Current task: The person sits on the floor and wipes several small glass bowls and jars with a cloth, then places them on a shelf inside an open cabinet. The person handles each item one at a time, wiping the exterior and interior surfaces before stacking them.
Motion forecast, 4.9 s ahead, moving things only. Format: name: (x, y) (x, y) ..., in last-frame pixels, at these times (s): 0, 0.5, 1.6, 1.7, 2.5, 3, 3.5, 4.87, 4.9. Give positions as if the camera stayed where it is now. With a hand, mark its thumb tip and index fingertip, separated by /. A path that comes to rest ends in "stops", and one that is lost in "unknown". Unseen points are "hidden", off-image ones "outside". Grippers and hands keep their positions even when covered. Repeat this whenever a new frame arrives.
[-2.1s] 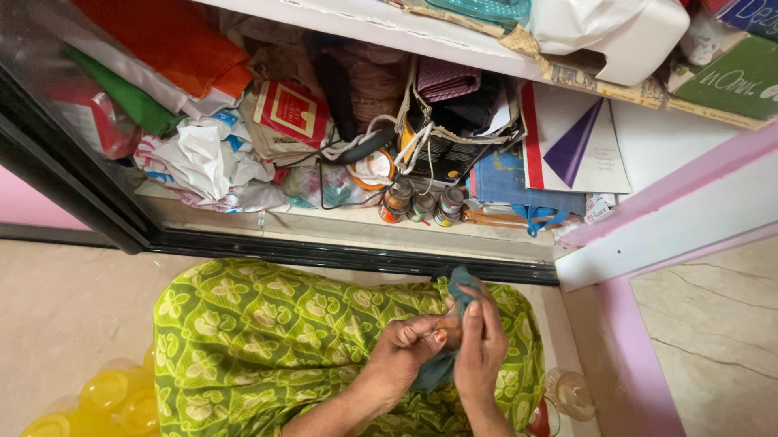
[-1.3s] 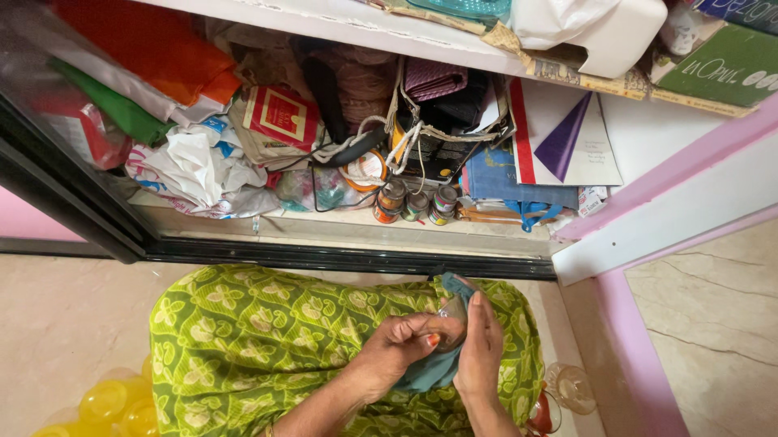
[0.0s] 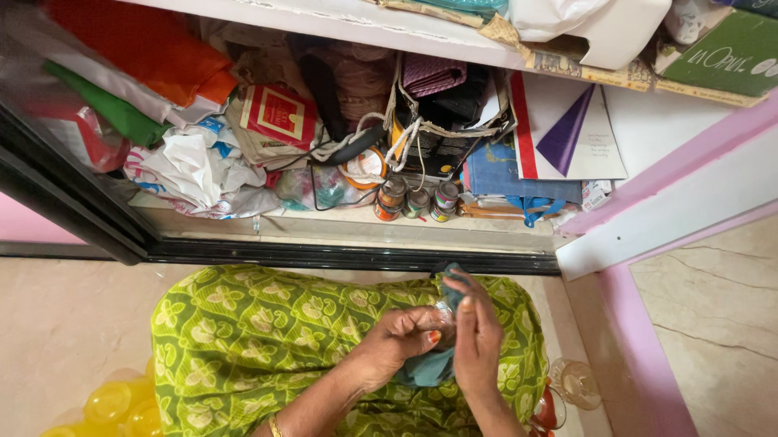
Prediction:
small clear glass bowl: (441, 323) (450, 317) (429, 294) (424, 290) (426, 301) (448, 305) (449, 293) (402, 315) (402, 313)
dark teal cloth: (435, 358) (436, 359) (430, 348) (445, 338) (423, 356) (436, 352) (440, 347) (422, 340) (419, 340)
left hand: (440, 339)/(457, 323) (435, 324)/(454, 313) (403, 293)/(429, 280) (400, 290)/(426, 278) (431, 310)/(445, 302) (450, 310)/(453, 321) (427, 294)/(446, 287) (380, 268)/(412, 276) (378, 272)/(411, 279)
right hand: (467, 300)/(450, 282) (486, 294)/(462, 286) (464, 309)/(468, 279) (485, 307)/(491, 279) (444, 288)/(435, 262) (472, 276)/(454, 260) (486, 295)/(482, 266) (420, 317)/(421, 284) (416, 324)/(416, 290)

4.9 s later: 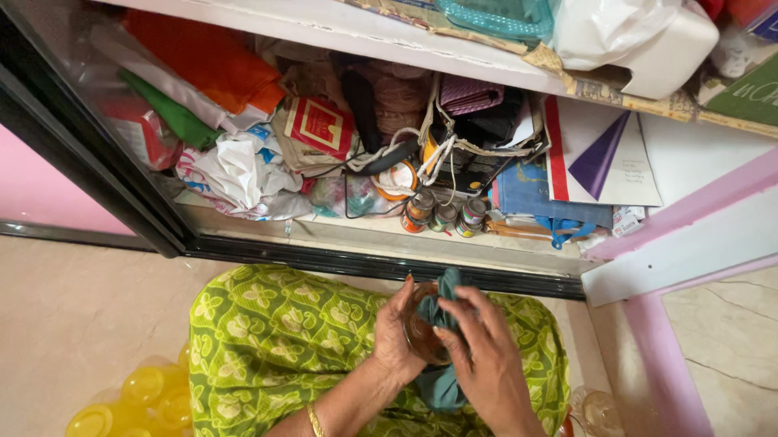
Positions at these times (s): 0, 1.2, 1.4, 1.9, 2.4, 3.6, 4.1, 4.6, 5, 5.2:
small clear glass bowl: (425, 324) (440, 324) (437, 317) (466, 306) (480, 323) (469, 301) (475, 315) (440, 318) (431, 324) (428, 329)
dark teal cloth: (442, 352) (436, 340) (436, 380) (497, 336) (473, 354) (475, 323) (473, 362) (453, 351) (452, 313) (441, 315)
left hand: (404, 281)/(436, 290) (424, 283)/(454, 292) (418, 280)/(447, 282) (435, 307)/(442, 307) (465, 335)/(472, 330) (453, 316)/(465, 307) (460, 320)/(478, 310) (405, 275)/(449, 283) (417, 282)/(446, 292) (423, 288)/(444, 296)
right hand: (441, 336)/(442, 302) (422, 371)/(431, 333) (447, 350)/(451, 327) (552, 304)/(544, 288) (517, 287)/(488, 271) (498, 313)/(496, 281) (514, 286)/(492, 271) (472, 319)/(477, 306) (445, 328)/(447, 301) (437, 334)/(435, 308)

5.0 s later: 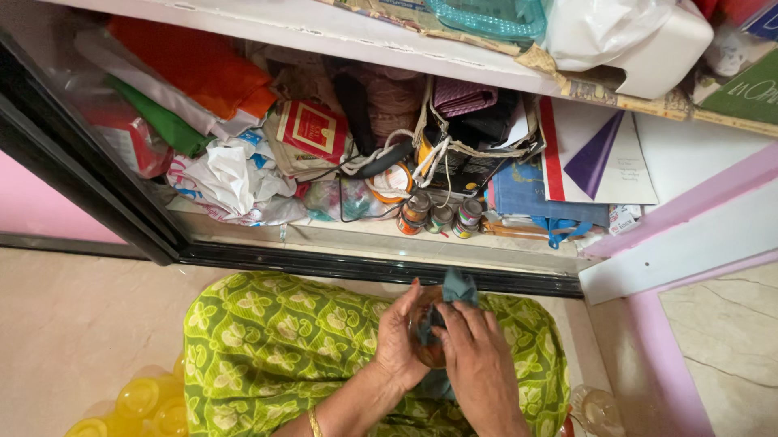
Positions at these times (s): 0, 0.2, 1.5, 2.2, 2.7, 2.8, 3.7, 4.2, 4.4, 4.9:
small clear glass bowl: (427, 327) (424, 332) (440, 319) (441, 318) (445, 321) (456, 309) (453, 286) (452, 290) (451, 291) (445, 283)
dark teal cloth: (447, 316) (436, 318) (444, 370) (439, 311) (440, 352) (447, 358) (443, 352) (445, 353) (443, 356) (436, 352)
left hand: (412, 285)/(441, 294) (417, 291)/(439, 298) (414, 284)/(432, 287) (439, 318)/(451, 305) (450, 321)/(459, 319) (455, 316)/(463, 321) (424, 292)/(448, 278) (452, 305)/(463, 299) (454, 301)/(465, 297) (415, 271)/(429, 257)
right hand: (440, 330)/(442, 304) (433, 337)/(430, 310) (458, 350)/(448, 330) (445, 336)/(444, 301) (460, 305)/(454, 279) (478, 292)/(465, 271) (497, 285)/(480, 256) (468, 265)/(457, 243) (471, 269)/(457, 245) (476, 294)/(472, 272)

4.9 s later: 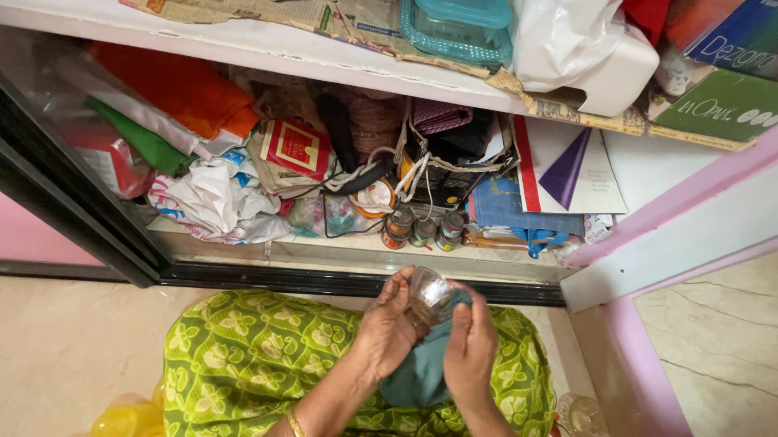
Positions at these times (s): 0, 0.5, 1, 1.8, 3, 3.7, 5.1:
small clear glass bowl: (429, 296) (407, 315) (403, 321) (404, 311) (438, 299) (436, 304) (415, 309)
dark teal cloth: (422, 364) (430, 351) (409, 372) (403, 372) (431, 364) (423, 371) (411, 375)
left hand: (400, 285)/(414, 271) (373, 273)/(411, 286) (393, 282)/(406, 294) (391, 281)/(409, 279) (426, 300)/(436, 299) (436, 319)/(448, 314) (385, 276)/(415, 277)
right hand: (459, 306)/(455, 285) (444, 291)/(450, 279) (395, 330)/(401, 306) (394, 344)/(395, 312) (459, 269)/(447, 250) (458, 288)/(447, 271) (418, 322)/(420, 303)

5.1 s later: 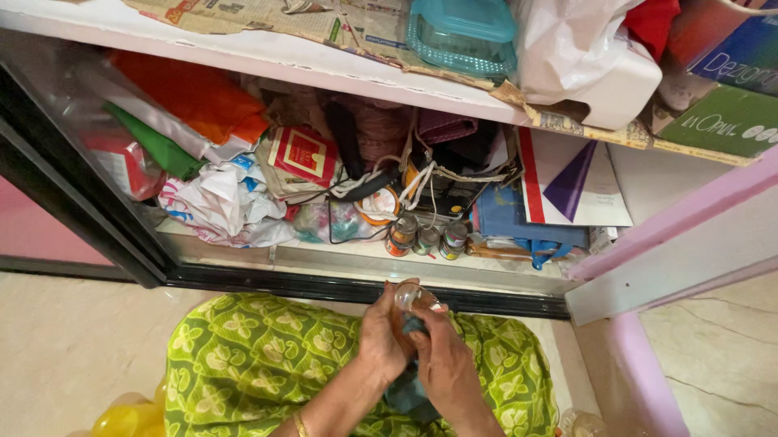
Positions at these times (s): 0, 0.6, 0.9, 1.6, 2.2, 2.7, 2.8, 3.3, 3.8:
small clear glass bowl: (416, 313) (410, 326) (408, 332) (412, 323) (441, 300) (445, 321) (459, 323) (389, 221) outside
dark teal cloth: (411, 379) (419, 374) (416, 367) (406, 351) (441, 342) (446, 289) (480, 286) hidden hidden
left hand: (387, 280)/(417, 282) (395, 289)/(415, 296) (401, 295)/(428, 308) (401, 277)/(422, 291) (405, 282)/(419, 285) (438, 305)/(443, 300) (444, 312)/(445, 307) (423, 310)/(418, 308) (238, 32)/outside
right hand: (418, 327)/(421, 308) (426, 320)/(426, 302) (407, 351)/(402, 333) (407, 366)/(404, 333) (482, 291)/(486, 273) (471, 285)/(461, 266) (484, 275)/(472, 261) (443, 282)/(441, 262) (335, 70)/(337, 58)

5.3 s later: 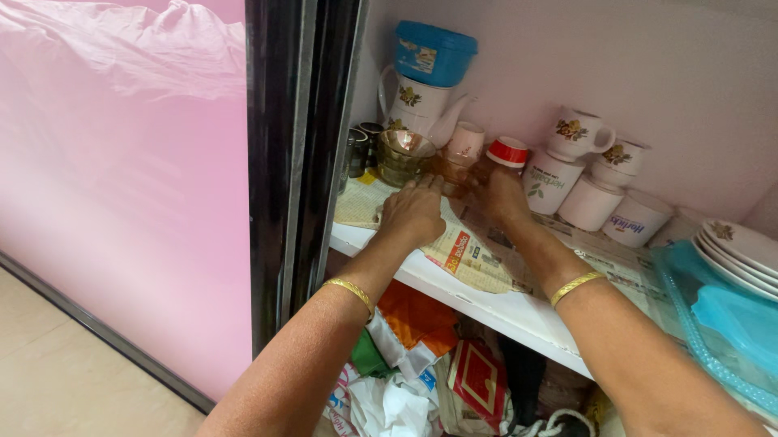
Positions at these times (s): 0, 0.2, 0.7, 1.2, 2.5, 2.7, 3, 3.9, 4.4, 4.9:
small clear glass bowl: (452, 176) (454, 178) (453, 172) (453, 171) (494, 217) hidden hidden hidden hidden hidden
left hand: (433, 219)/(436, 175) (433, 222)/(436, 180) (433, 221)/(438, 177) (434, 218)/(437, 175) (521, 409)/(519, 395) outside outside outside outside outside
right hand: (471, 185)/(477, 177) (465, 180)/(473, 179) (465, 187)/(468, 182) (463, 183)/(468, 181) (544, 419)/(535, 394) outside outside outside unknown

